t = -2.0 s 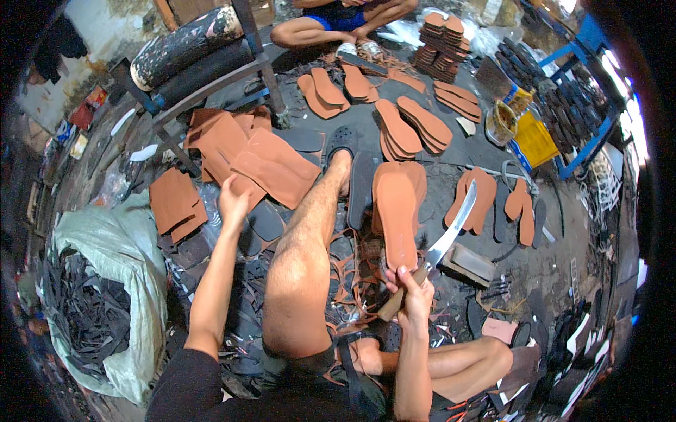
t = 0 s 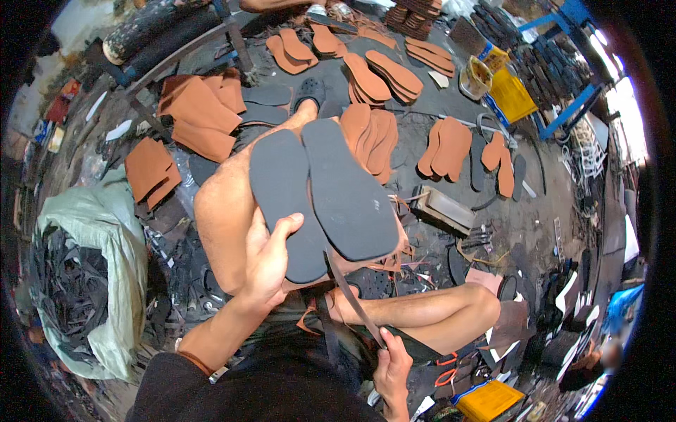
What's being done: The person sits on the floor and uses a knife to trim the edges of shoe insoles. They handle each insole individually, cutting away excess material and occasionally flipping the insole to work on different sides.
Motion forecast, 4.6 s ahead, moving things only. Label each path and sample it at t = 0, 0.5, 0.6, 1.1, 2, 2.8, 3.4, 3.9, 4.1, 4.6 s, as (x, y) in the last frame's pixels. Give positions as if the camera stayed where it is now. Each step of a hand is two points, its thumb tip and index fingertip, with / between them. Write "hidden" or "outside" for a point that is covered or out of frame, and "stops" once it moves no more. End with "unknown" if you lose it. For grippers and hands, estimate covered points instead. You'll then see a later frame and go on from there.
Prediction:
long curved knife: (357, 304) (309, 238) (303, 222) (302, 175) (265, 229) (404, 184) (344, 271) (337, 200) (312, 216) (277, 196)
gray insole with brown backing: (285, 200) (289, 208) (288, 207) (290, 201) (256, 274) (162, 118) (303, 162) (299, 183) (285, 199) (287, 220)
gray insole with brown backing: (346, 193) (349, 205) (347, 202) (348, 193) (317, 278) (361, 252) stops
left hand: (297, 214)/(294, 190) (301, 232)/(296, 207) (301, 231)/(295, 208) (302, 227)/(297, 203) (250, 232)/(258, 213) (155, 178)/(152, 166) (307, 165)/(322, 156) (308, 198)/(323, 186) (301, 231)/(314, 208) (305, 285)/(305, 245)
right hand: (379, 351)/(381, 333) (350, 306)/(349, 289) (334, 292)/(337, 278) (313, 253)/(322, 239) (315, 308)/(322, 282) (405, 256)/(402, 232) (359, 308)/(367, 288) (360, 281)/(374, 252) (361, 293)/(368, 261) (330, 261)/(330, 224)

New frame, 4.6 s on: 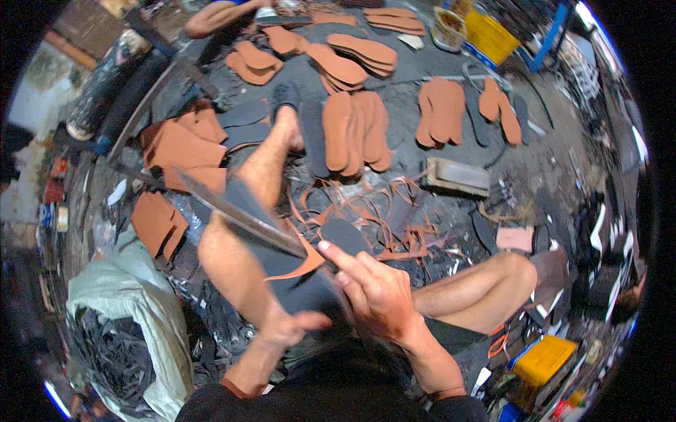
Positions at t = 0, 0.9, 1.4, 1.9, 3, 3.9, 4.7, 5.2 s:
long curved knife: (269, 232) (351, 309) (281, 268) hidden (482, 210) (436, 226) (368, 310) (303, 259)
gray insole with brown backing: (283, 258) (281, 322) (274, 324) (280, 325) (293, 174) (330, 121) stops
gray insole with brown backing: (346, 245) (346, 245) (346, 245) (346, 245) (346, 245) (336, 246) (273, 287) (287, 283)
left hand: (323, 312)/(316, 266) (237, 263)/(256, 259) (267, 285)/(272, 266) (248, 292)/(272, 259) (324, 224)/(299, 186) (340, 248)/(343, 211) (246, 265)/(247, 242) (261, 265)/(258, 242)
right hand: (343, 280)/(332, 245) (386, 328)/(376, 314) (360, 276)/(328, 253) (365, 245)/(335, 225) (466, 278)/(465, 257) (410, 298)/(416, 269) (416, 330)/(406, 315) (348, 290)/(337, 269)

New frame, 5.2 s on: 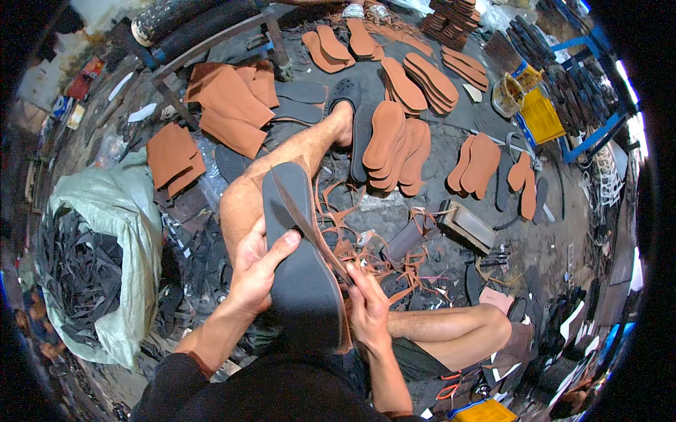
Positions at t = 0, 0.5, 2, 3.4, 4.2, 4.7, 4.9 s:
long curved knife: (321, 245) (279, 225) (436, 190) (310, 198) (309, 247) (304, 259) (277, 246)
gray insole with brown backing: (301, 262) (288, 288) (359, 175) (308, 278) (296, 299) stops
left hand: (294, 235)/(293, 213) (274, 233)/(284, 224) (384, 236)/(364, 182) (309, 279)/(302, 242) (297, 251)/(308, 240) (296, 263)/(299, 246) (308, 274)/(315, 254)
right hand: (351, 289)/(351, 266) (329, 284)/(331, 257) (410, 293)/(433, 265) (353, 247)/(350, 213) (365, 298)/(359, 269) (383, 293)/(367, 261) (373, 270)/(344, 230)

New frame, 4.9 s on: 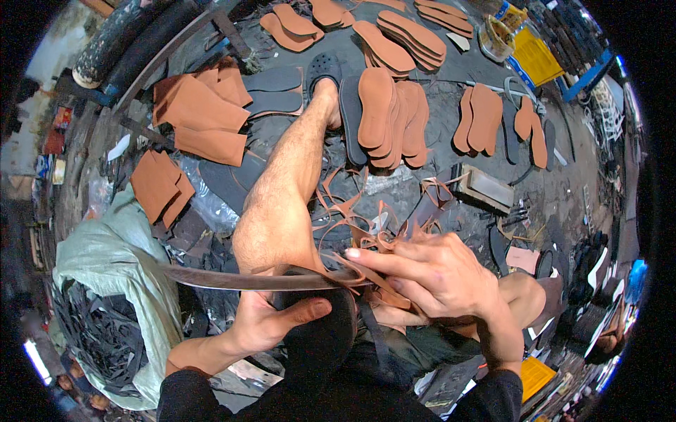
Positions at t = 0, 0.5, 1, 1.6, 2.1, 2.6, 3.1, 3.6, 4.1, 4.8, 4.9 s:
long curved knife: (283, 282) (396, 188) (410, 271) (357, 239) (479, 215) (508, 219) (479, 197) (454, 195) (399, 295) (335, 204) (320, 186)
gray insole with brown backing: (315, 329) (296, 298) (329, 205) (303, 228) (369, 283) (417, 185) (373, 104) stops
gray insole with brown backing: (210, 146) (210, 146) (210, 146) (210, 146) (210, 146) (210, 146) (210, 146) (186, 173) (307, 282) (346, 272) (348, 274)
left hand: (325, 306)/(328, 280) (300, 310)/(336, 250) (374, 246)/(363, 210) (343, 283)/(326, 241) (395, 259)/(382, 222) (409, 240)/(395, 199) (170, 141)/(159, 133) (191, 173)/(183, 168) (293, 290)/(296, 257) (354, 285)/(342, 254) (355, 294)/(347, 266)
right hand: (397, 282)/(356, 250) (439, 275)/(431, 242) (429, 324)/(436, 306) (402, 291)/(400, 262) (439, 278)/(446, 246) (474, 239)/(469, 234) (454, 239)/(447, 227) (433, 284)/(425, 276) (433, 333)/(430, 313) (375, 265)/(373, 237) (372, 263)/(373, 235)

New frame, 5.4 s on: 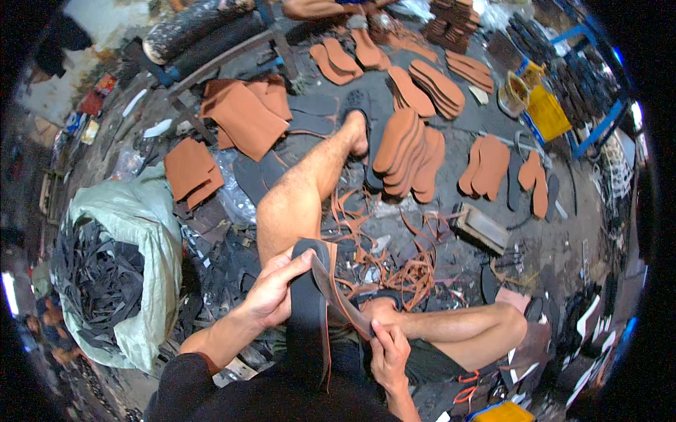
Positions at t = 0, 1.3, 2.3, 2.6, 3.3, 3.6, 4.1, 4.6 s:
long curved knife: (346, 306) (399, 283) (363, 277) (396, 196) (358, 326) (337, 268) (300, 239) (355, 208)
gray insole with brown backing: (309, 311) (368, 196) (332, 222) (341, 231) (310, 291) (312, 282) (317, 274) (312, 284)
left hand: (306, 254)/(321, 252) (390, 203)/(387, 197) (347, 276)/(347, 267) (361, 277)/(365, 269) (299, 234)/(316, 236) (303, 243)/(318, 239) (309, 262)/(318, 248) (304, 270)/(324, 247)
right hand: (371, 338)/(372, 320) (408, 325)/(416, 308) (395, 314)/(395, 293) (383, 267)/(388, 238) (384, 354)/(384, 337) (379, 311)/(378, 286) (393, 275)/(375, 245) (413, 273)/(411, 238)

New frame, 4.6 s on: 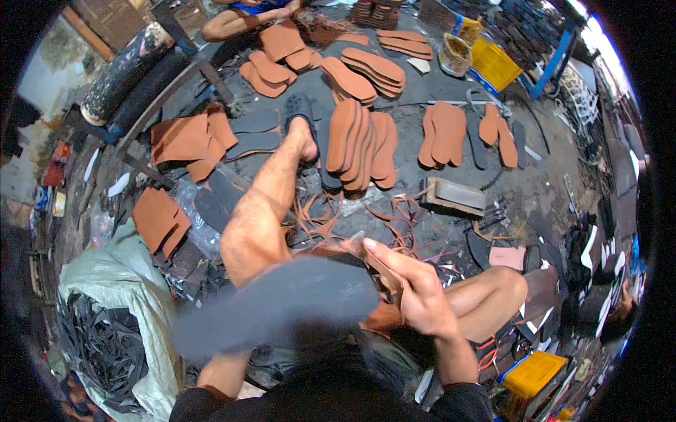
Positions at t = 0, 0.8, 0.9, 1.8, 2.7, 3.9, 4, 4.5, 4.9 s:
long curved knife: (306, 224) (356, 270) (341, 267) (483, 239) (458, 236) (469, 216) (480, 211) (488, 239) (492, 254)
gray insole with brown backing: (280, 306) (298, 251) (295, 256) (365, 236) (410, 251) (521, 238) stops
brown sheet with two gray soles: (218, 200) (218, 200) (218, 200) hidden (226, 219) (333, 264) (328, 236) (363, 227) (401, 220)
left hand: (278, 291)/(296, 264) (338, 284)/(332, 247) (331, 294)/(326, 258) (295, 233)/(274, 217) (256, 219)/(228, 202) (177, 249)/(186, 217) (190, 258)/(204, 229) (335, 284)/(336, 252) (344, 308)/(349, 254)
right hand: (381, 272)/(369, 239) (409, 331)/(406, 304) (399, 324)/(395, 293) (412, 307)/(412, 296) (419, 278)/(425, 272) (423, 276)/(422, 265) (400, 271)/(419, 262) (455, 308)/(460, 280) (454, 276)/(452, 257)

